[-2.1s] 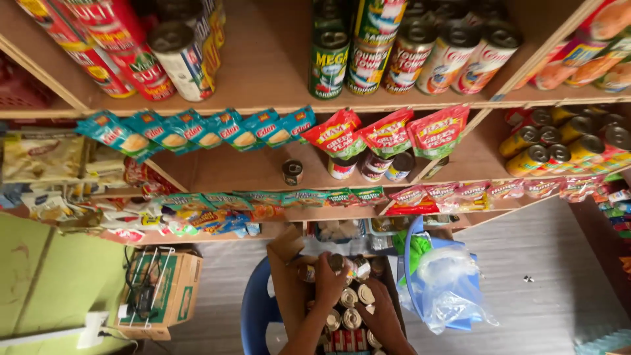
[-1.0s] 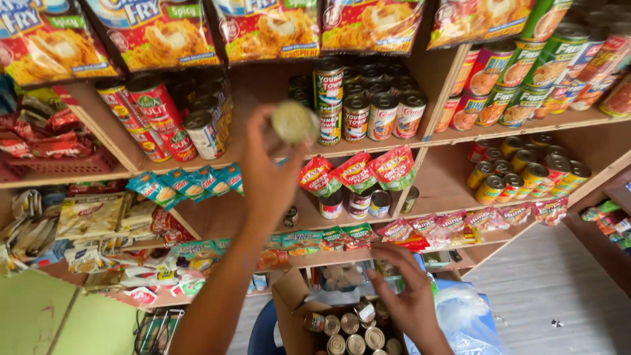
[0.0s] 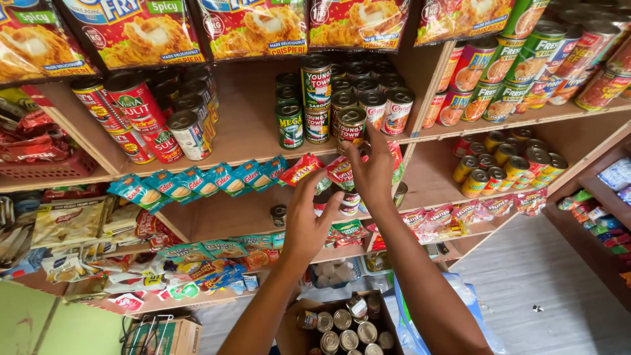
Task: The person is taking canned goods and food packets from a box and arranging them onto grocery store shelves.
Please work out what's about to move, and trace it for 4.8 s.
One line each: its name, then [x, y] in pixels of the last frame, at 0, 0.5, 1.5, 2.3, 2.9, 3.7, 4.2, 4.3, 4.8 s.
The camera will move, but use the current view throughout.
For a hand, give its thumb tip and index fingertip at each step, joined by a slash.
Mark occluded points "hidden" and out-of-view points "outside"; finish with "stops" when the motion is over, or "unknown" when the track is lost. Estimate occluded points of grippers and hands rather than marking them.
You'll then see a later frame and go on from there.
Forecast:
left hand: [342, 193]/[324, 169] [356, 170]/[344, 141] [363, 170]/[341, 140] [376, 176]/[347, 143] [377, 176]/[347, 143] [368, 288]/[361, 272] [393, 343]/[384, 330] [391, 330]/[383, 314] [382, 315]/[378, 305]
right hand: [345, 143]/[368, 121] [348, 150]/[371, 123] [352, 153]/[360, 126] [356, 152]/[365, 133] [360, 164]/[356, 138] [386, 300]/[386, 283] outside outside outside

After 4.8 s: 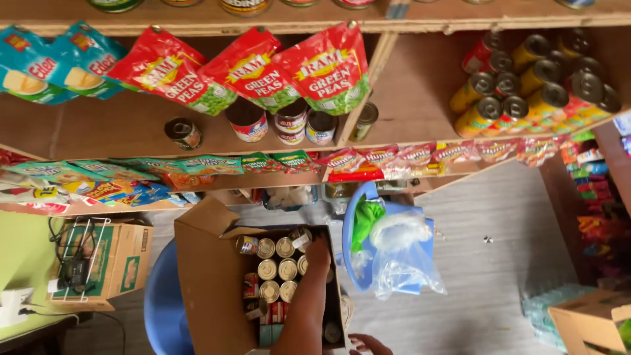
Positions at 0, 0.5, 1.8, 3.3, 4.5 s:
red-yellow Family's sardine can: hidden hidden outside outside [26, 212]
left hand: [324, 242]/[322, 232] [327, 240]/[326, 231] [49, 334]/[17, 312] outside outside
right hand: [350, 348]/[352, 334] [352, 344]/[351, 331] outside outside [28, 244]/[38, 167]

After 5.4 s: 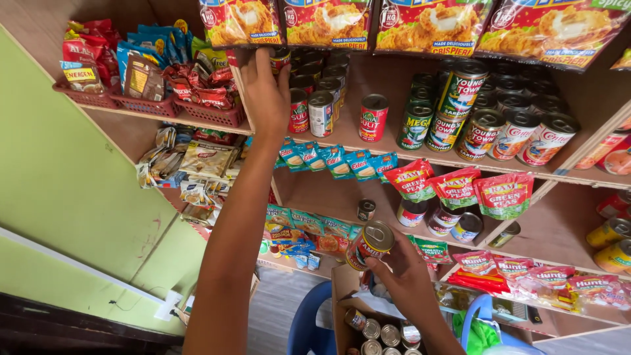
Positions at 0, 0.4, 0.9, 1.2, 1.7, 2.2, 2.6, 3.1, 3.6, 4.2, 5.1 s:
red-yellow Family's sardine can: [369, 246] [372, 250] [373, 250] [371, 252] [369, 251] [357, 214] [341, 218] [289, 65] [281, 62] [292, 60] [269, 61]
left hand: [285, 66]/[271, 55] [291, 48]/[281, 38] [290, 51]/[280, 42] [289, 49]/[280, 32] [293, 52]/[284, 33] [348, 233]/[335, 198] [345, 231]/[326, 197] [294, 80]/[288, 61] [283, 55]/[271, 41] [278, 63]/[274, 56] [372, 133]/[356, 98]
right hand: [370, 262]/[381, 227] [374, 267]/[386, 232] [373, 267]/[386, 232] [370, 269]/[381, 233] [370, 267]/[380, 234] [356, 234]/[374, 202] [347, 240]/[364, 205] [375, 261]/[381, 238] [366, 270]/[369, 248] [367, 271]/[368, 251] [371, 274]/[371, 254]

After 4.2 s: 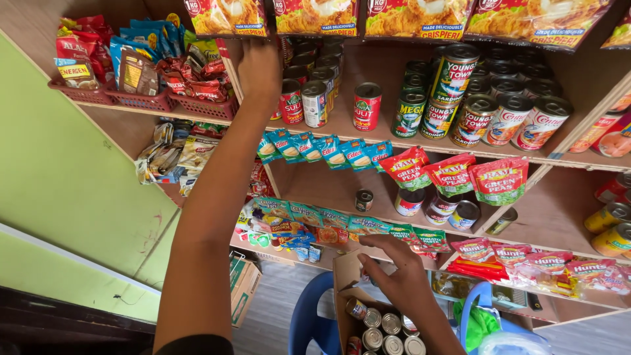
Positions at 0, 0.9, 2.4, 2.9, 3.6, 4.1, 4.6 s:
red Vita Sulit can: [366, 106] [357, 104] [303, 44] [305, 46] hidden hidden hidden
red-yellow Family's sardine can: [283, 49] [260, 51] [260, 51] [260, 51] hidden hidden hidden
left hand: [270, 53]/[265, 46] [365, 122]/[349, 86] [309, 48]/[294, 48] [308, 42]/[297, 42] [382, 281]/[375, 256] outside/[386, 340] outside
right hand: [362, 260]/[363, 240] [366, 264]/[366, 244] [356, 269]/[358, 250] [356, 272]/[358, 254] [430, 319]/[430, 309] outside outside/[443, 353]

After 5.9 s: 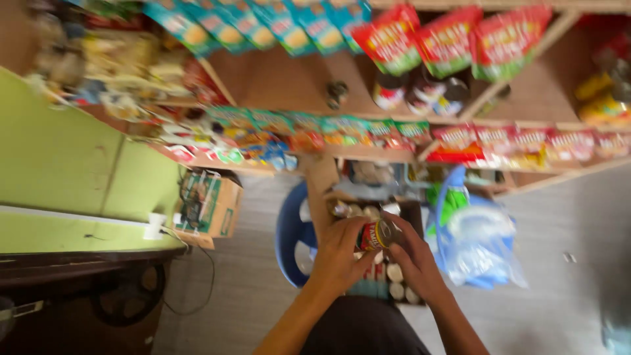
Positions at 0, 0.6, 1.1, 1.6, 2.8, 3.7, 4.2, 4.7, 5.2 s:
red-yellow Family's sardine can: [375, 235] outside outside outside hidden hidden hidden hidden hidden
red-yellow Family's sardine can: hidden hidden hidden hidden [419, 235] hidden hidden [438, 247] [428, 287]
left hand: [376, 252]/[367, 217] outside outside outside [373, 270]/[373, 250] [390, 281]/[380, 264] [394, 285]/[386, 269] [415, 287]/[406, 263] [431, 301]/[410, 276]
right hand: [387, 248]/[385, 218] [363, 241]/[369, 211] [351, 253]/[355, 220] [351, 257]/[356, 223] [430, 280]/[424, 265] [421, 220]/[418, 233] [419, 224]/[417, 228] [442, 265]/[447, 252] [439, 289]/[444, 247]

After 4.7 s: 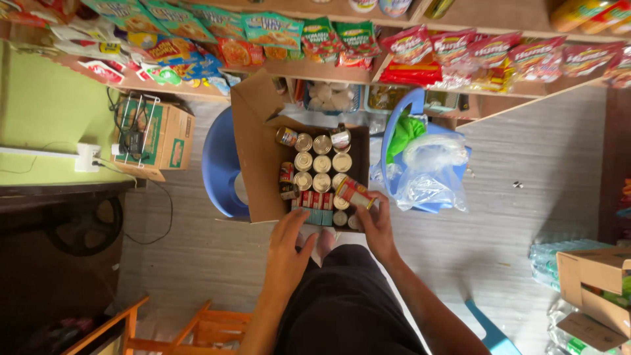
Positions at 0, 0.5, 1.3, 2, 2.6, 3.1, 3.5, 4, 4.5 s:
red-yellow Family's sardine can: [353, 191] [299, 244] [21, 76] hidden hidden hidden hidden hidden hidden
left hand: [314, 237]/[305, 212] [311, 257]/[287, 231] [105, 172]/[37, 148] [81, 158]/[43, 140] [121, 157]/[94, 146] [125, 156]/[103, 145] [129, 155]/[107, 145] [118, 151]/[99, 140] [109, 153]/[87, 139]
right hand: [360, 209]/[367, 195] [325, 242]/[339, 194] [75, 109]/[75, 28] unknown

